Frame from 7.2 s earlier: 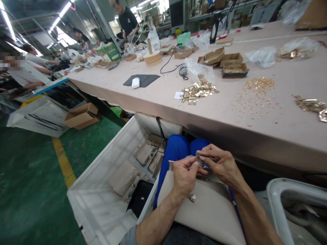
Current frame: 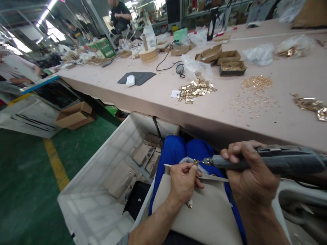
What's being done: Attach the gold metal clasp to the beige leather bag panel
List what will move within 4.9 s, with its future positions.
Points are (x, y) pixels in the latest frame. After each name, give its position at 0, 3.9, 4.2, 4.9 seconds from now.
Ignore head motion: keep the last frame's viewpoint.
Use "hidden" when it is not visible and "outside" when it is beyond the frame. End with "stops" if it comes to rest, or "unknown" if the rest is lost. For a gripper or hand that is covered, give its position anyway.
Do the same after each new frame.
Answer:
beige leather bag panel: (194, 204) hidden (202, 183) (196, 204)
grey electric screwdriver: hidden outside outside (256, 161)

